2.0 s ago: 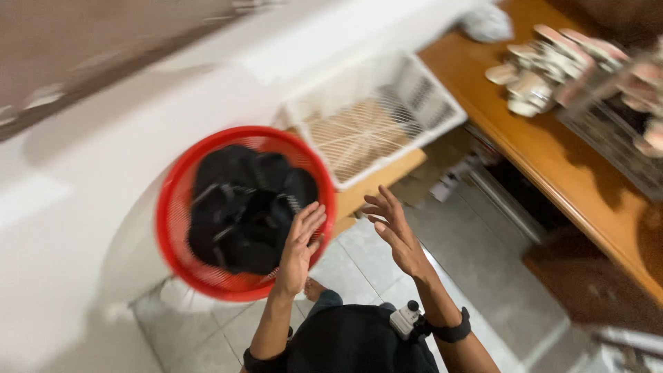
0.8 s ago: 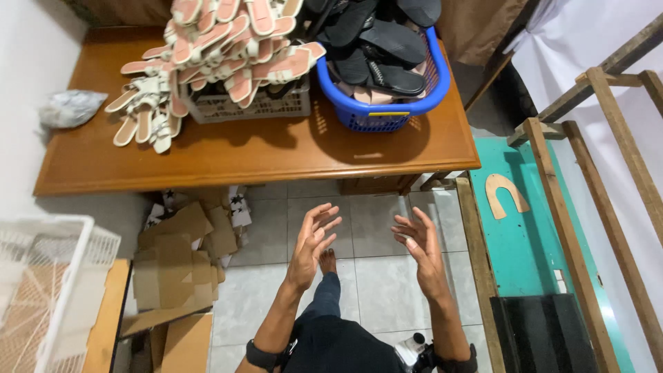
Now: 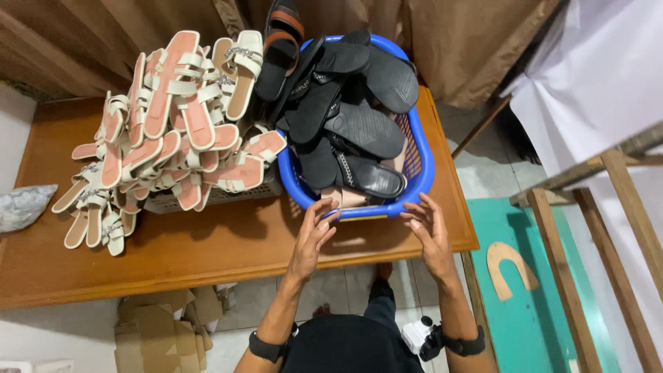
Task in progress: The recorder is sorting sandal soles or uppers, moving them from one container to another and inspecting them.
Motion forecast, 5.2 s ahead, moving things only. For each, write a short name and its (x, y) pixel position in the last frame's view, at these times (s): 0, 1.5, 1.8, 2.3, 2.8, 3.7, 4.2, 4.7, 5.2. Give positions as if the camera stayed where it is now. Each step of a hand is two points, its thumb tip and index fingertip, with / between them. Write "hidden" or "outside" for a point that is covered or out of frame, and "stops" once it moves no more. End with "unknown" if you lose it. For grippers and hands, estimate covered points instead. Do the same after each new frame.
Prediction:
black flip-flop with white-stitched strap: (387, 77) (402, 84) (414, 105) (290, 223) outside outside outside outside outside
left hand: (322, 225)/(328, 200) (382, 145)/(370, 137) (382, 135)/(364, 127) (332, 233)/(287, 209) outside outside outside outside outside
right hand: (414, 222)/(421, 195) (423, 113)/(420, 107) (447, 145)/(446, 134) (373, 252)/(350, 236) outside outside outside outside outside

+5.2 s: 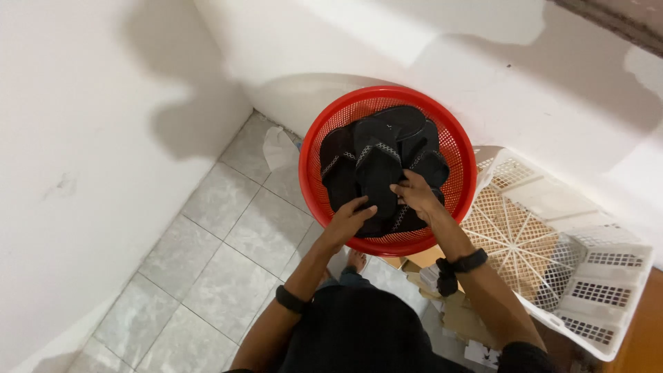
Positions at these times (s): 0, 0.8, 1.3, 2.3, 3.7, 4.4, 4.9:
black flip-flop with white-stitched strap: (378, 171) (374, 185) (372, 183) (364, 180) (405, 207) stops
left hand: (375, 208)/(367, 198) (381, 222)/(370, 214) (374, 226)/(366, 212) (367, 222)/(367, 207) outside outside outside
right hand: (391, 185)/(393, 175) (386, 205)/(387, 196) (381, 214)/(385, 188) (378, 236)/(370, 215) outside outside outside

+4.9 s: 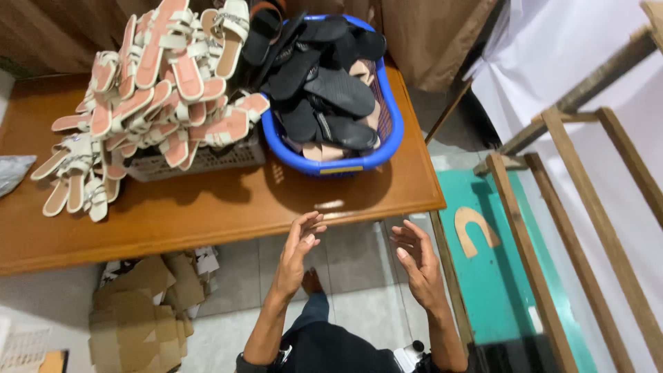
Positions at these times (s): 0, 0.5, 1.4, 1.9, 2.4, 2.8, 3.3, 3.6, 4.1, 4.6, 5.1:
black flip-flop with patterned strap: (340, 90) (340, 90) (335, 97) (353, 102) (326, 160) (294, 298) outside outside outside outside outside
left hand: (308, 237)/(315, 214) (295, 151)/(298, 137) (329, 118)/(322, 117) (331, 125)/(305, 120) (260, 190)/(274, 180) (297, 364)/(244, 372) outside outside outside outside outside
right hand: (400, 251)/(405, 223) (366, 151)/(372, 132) (364, 110)/(365, 106) (394, 108)/(381, 103) (382, 145)/(367, 141) (301, 227)/(288, 227) (205, 354)/(172, 356) outside outside outside outside

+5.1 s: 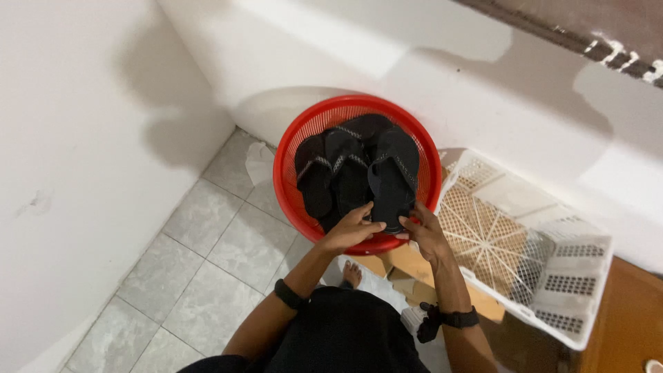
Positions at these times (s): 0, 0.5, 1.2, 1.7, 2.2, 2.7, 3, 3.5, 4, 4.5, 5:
black flip-flop with patterned strap: (394, 181) (389, 164) (390, 164) (389, 166) (371, 175) stops
left hand: (385, 223)/(369, 203) (392, 201)/(375, 193) (385, 204)/(372, 190) (383, 220)/(377, 208) (387, 214)/(380, 198) (366, 235)/(376, 210) (402, 293)/(426, 276) outside outside outside outside
right hand: (400, 218)/(405, 198) (402, 191)/(411, 174) (396, 196)/(409, 162) (382, 214)/(376, 187) (406, 218)/(412, 189) (449, 297)/(468, 262) outside outside outside outside outside

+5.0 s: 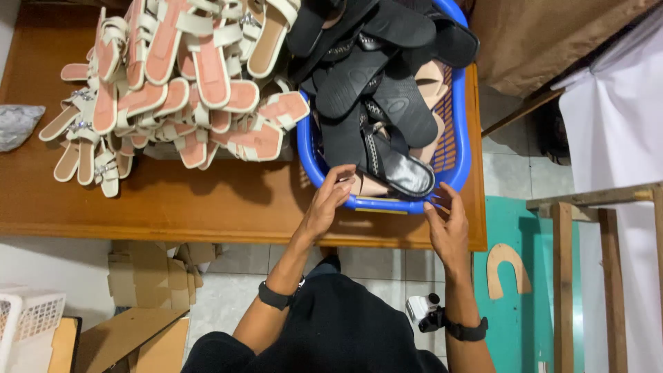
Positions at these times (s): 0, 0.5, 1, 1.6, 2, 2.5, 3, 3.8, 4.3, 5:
black flip-flop with white cross-stitched strap: (395, 166) (396, 160) (413, 153) (387, 212) (315, 328) outside outside outside outside outside
left hand: (346, 186)/(353, 169) (357, 165)/(362, 149) (365, 164)/(353, 151) (335, 236)/(315, 225) outside outside outside outside outside outside
right hand: (427, 204)/(441, 183) (422, 173)/(424, 161) (453, 163)/(454, 151) (447, 200)/(432, 184) (372, 288)/(351, 276) outside outside outside outside outside

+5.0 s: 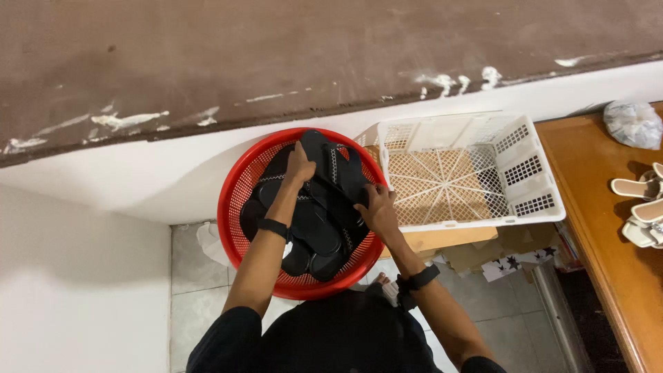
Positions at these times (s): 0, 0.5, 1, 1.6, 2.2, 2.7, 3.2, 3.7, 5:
black flip-flop with white cross-stitched strap: (338, 172) (339, 174) (341, 176) (318, 190) (318, 190) hidden hidden hidden hidden
left hand: (312, 164)/(296, 140) (318, 163)/(310, 158) (320, 165)/(303, 143) (352, 223)/(359, 199) outside/(583, 371) outside outside outside outside
right hand: (356, 207)/(367, 185) (362, 196)/(358, 174) (363, 206)/(360, 184) (420, 253)/(432, 224) outside outside outside outside outside

